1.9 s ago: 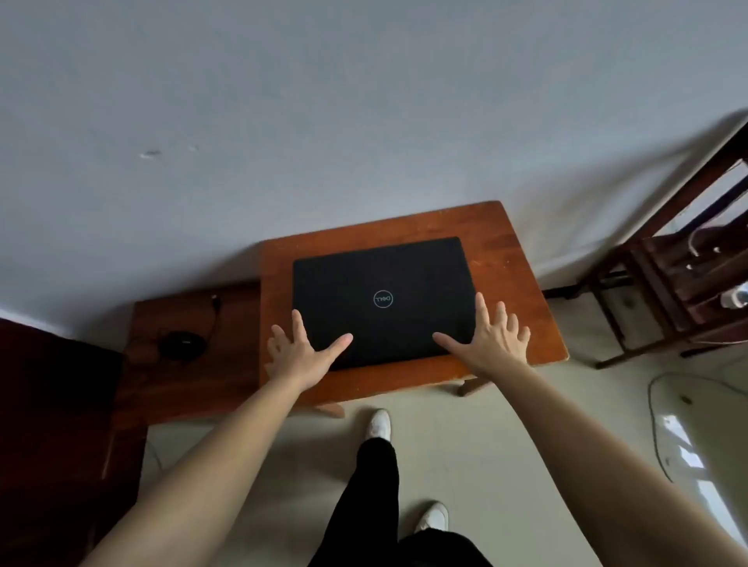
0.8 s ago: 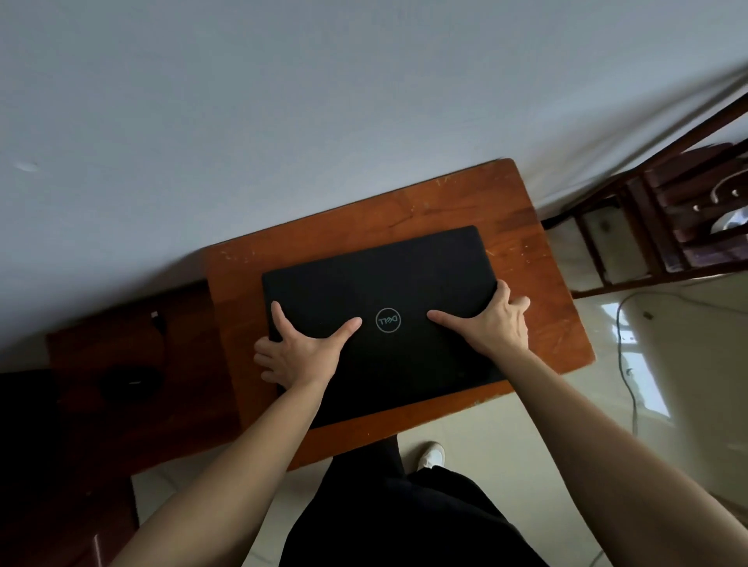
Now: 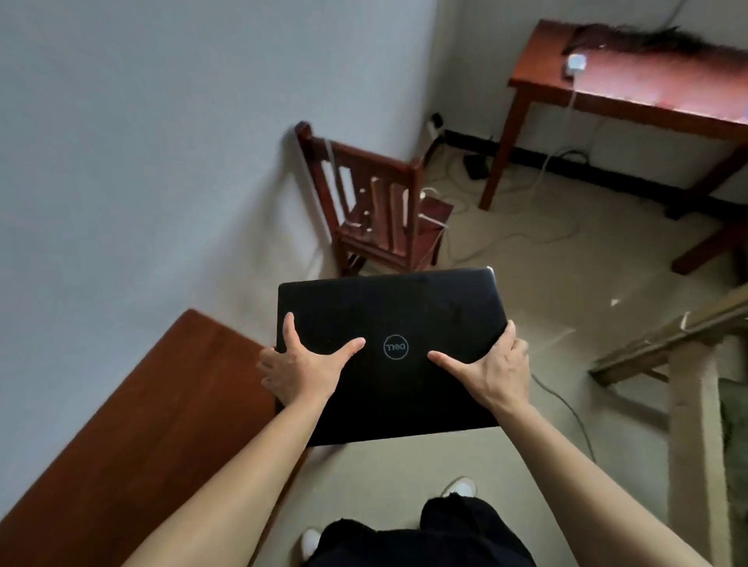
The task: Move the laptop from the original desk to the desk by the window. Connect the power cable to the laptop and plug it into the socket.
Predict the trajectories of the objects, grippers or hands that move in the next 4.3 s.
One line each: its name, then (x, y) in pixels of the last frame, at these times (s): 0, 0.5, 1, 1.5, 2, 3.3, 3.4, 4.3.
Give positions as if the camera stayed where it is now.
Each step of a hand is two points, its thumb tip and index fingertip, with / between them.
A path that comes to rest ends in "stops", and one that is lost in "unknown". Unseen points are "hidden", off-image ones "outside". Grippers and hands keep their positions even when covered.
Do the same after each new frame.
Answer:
black Dell laptop: (395, 351) (556, 249) (626, 142) (692, 92) (724, 43) (685, 73) (685, 74) (685, 81)
left hand: (362, 335)/(287, 316) (530, 227)/(456, 201) (607, 120)/(547, 113) (679, 72)/(631, 60) (706, 28)/(658, 20) (670, 62)/(633, 53) (669, 62)/(633, 54) (651, 37)/(628, 36)
right hand: (431, 350)/(504, 322) (593, 255)/(649, 239) (661, 141)/(720, 142) (725, 90)/outside outside (714, 64)/outside (713, 65)/outside (692, 49)/(698, 52)

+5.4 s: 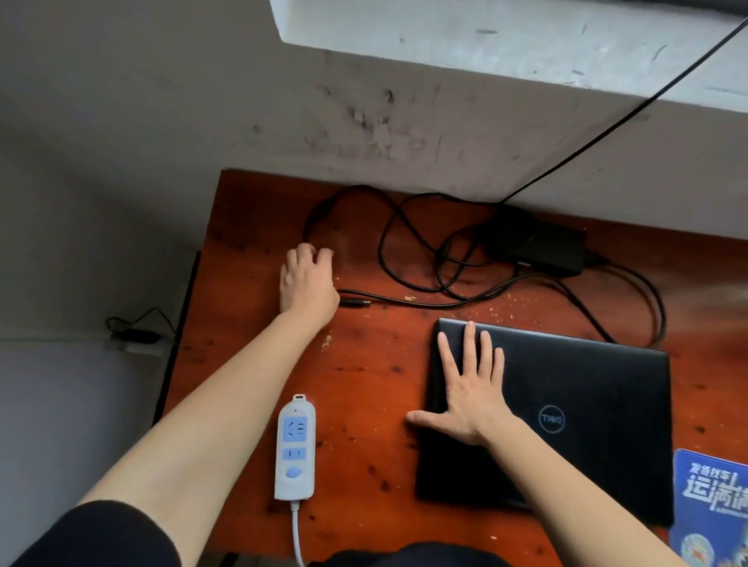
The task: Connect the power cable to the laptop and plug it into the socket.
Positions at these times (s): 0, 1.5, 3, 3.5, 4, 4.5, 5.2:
black power cable with adapter: (462, 251) (463, 259) (447, 275) (446, 279) (446, 282) (447, 282) (459, 275)
left hand: (320, 282)/(327, 254) (349, 271)/(349, 260) (406, 336)/(411, 328) (414, 333)/(416, 326) (414, 332)/(407, 328) (413, 328)/(406, 329) (339, 355)/(328, 318)
right hand: (406, 412)/(447, 329) (408, 412)/(448, 331) (438, 403)/(479, 352) stops

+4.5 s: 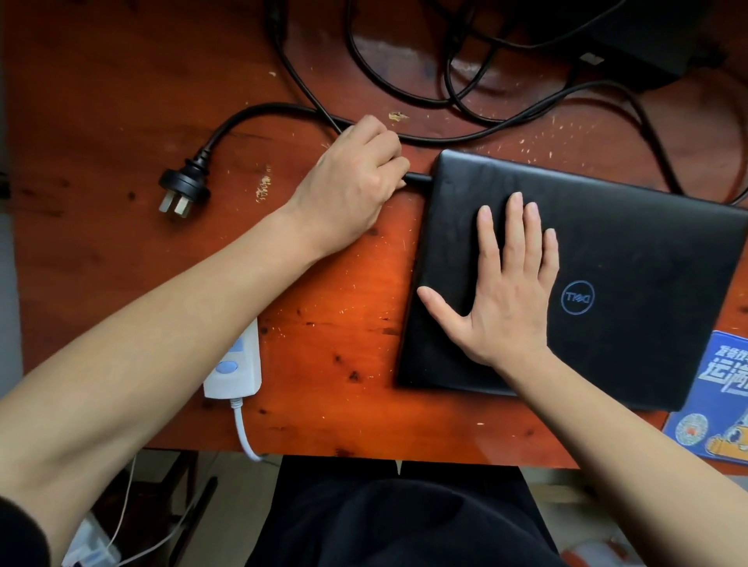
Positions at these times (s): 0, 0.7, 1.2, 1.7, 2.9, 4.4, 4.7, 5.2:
black power cable with adapter: (462, 82) (487, 61) (491, 61) (484, 49) (501, 29) (741, 259) (557, 200) (487, 142)
white and blue power strip: (235, 360) (235, 360) (235, 360) (235, 360) (235, 360) (235, 360) (222, 363) (206, 368)
left hand: (399, 164)/(388, 169) (280, 205)/(254, 139) (215, 185)/(192, 178) (233, 132)/(231, 133) (275, 113)/(256, 66) (213, 411)/(109, 371) (245, 366)/(190, 342) (259, 381)/(185, 360)
right hand: (427, 279)/(495, 206) (430, 281)/(493, 207) (429, 285)/(490, 210) (411, 164)/(404, 122) (603, 15)/outside (402, 520)/(361, 488) (298, 473)/(285, 457) (299, 394)/(303, 395)

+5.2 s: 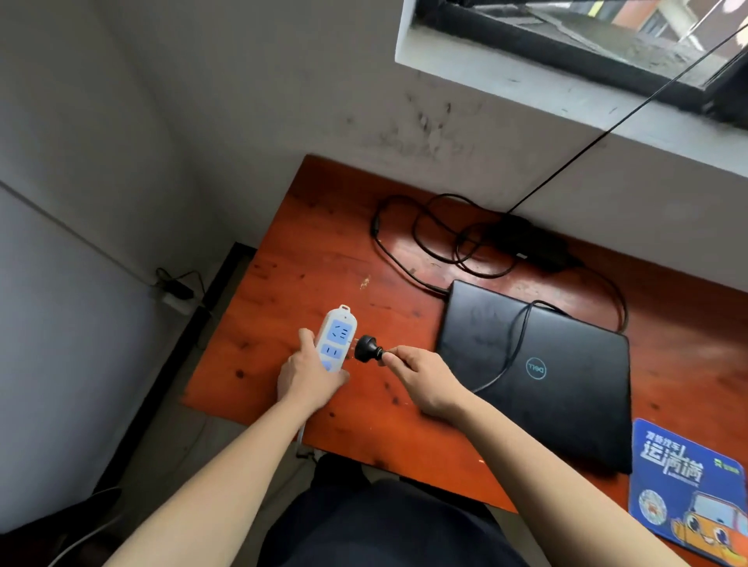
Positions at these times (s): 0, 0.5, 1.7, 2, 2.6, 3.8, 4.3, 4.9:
white and blue power strip: (334, 344) (331, 321) (325, 318) (336, 320) (345, 318) stops
left hand: (347, 374)/(315, 348) (331, 354)/(312, 323) (339, 338)/(331, 314) (349, 347)/(341, 324) (355, 349)/(345, 322) (353, 355)/(345, 320) (354, 358)/(347, 326) (351, 356)/(345, 330)
right hand: (386, 352)/(382, 365) (379, 334)/(372, 350) (387, 335)/(394, 335) (389, 334)/(391, 322) (388, 323)/(391, 312) (386, 321)/(386, 306) stops

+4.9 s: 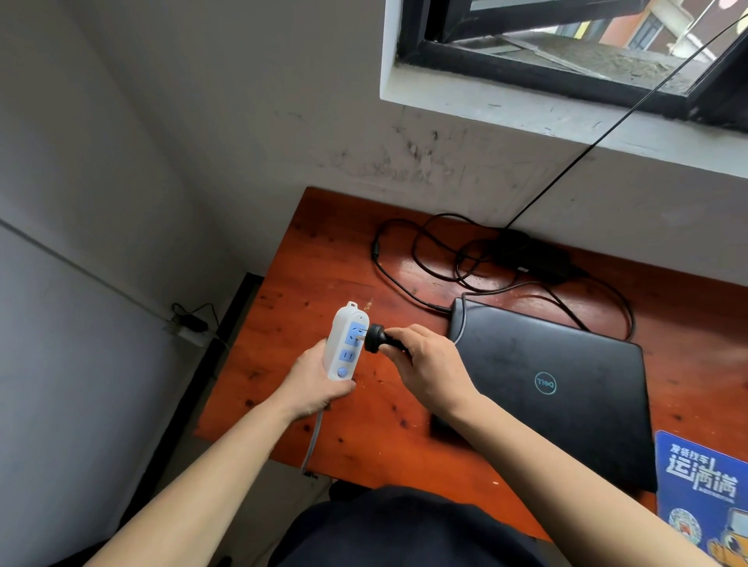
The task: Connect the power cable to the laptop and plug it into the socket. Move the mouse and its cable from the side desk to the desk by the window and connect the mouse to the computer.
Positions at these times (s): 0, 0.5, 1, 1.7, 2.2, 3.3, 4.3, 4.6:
white and blue power strip: (346, 344) (352, 342) (358, 341) (360, 331) (322, 317) (358, 328) hidden hidden
left hand: (354, 383)/(347, 357) (359, 380)/(354, 352) (360, 377)/(351, 348) (360, 366)/(350, 343) (331, 332)/(314, 325) (361, 324)/(327, 298) unknown
right hand: (385, 345)/(384, 331) (390, 347)/(389, 332) (385, 338)/(396, 339) (386, 332)/(389, 323) (421, 374)/(434, 329) (465, 329)/(476, 282) unknown

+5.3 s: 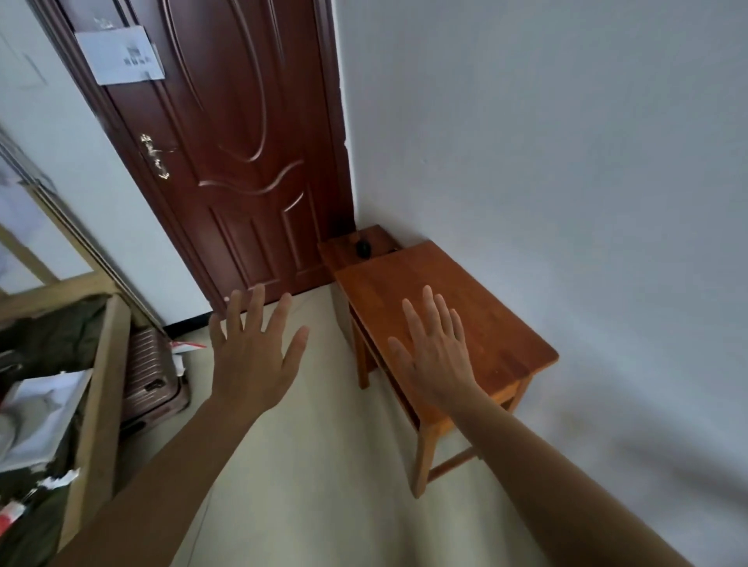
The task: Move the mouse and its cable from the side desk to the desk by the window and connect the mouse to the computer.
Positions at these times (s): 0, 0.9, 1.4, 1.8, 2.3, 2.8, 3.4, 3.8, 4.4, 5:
black wired mouse: (363, 248) (363, 248) (363, 248) (363, 248) (358, 244) (365, 262) (345, 282) (332, 259) (282, 266) (221, 440)
left hand: (301, 330)/(283, 303) (287, 200)/(285, 193) (312, 193)/(312, 186) (338, 198)/(344, 191) (336, 218)/(345, 211) (375, 235)/(378, 237) (381, 253)/(379, 253) (366, 225)/(365, 225) (361, 197)/(362, 198) (340, 362)/(342, 364)
right hand: (393, 335)/(407, 300) (327, 215)/(343, 203) (347, 220)/(363, 210) (359, 220)/(377, 215) (346, 241)/(369, 236) (377, 253)/(376, 254) (361, 268)/(359, 273) (346, 251)/(345, 250) (309, 253)/(302, 259) (227, 461)/(222, 461)

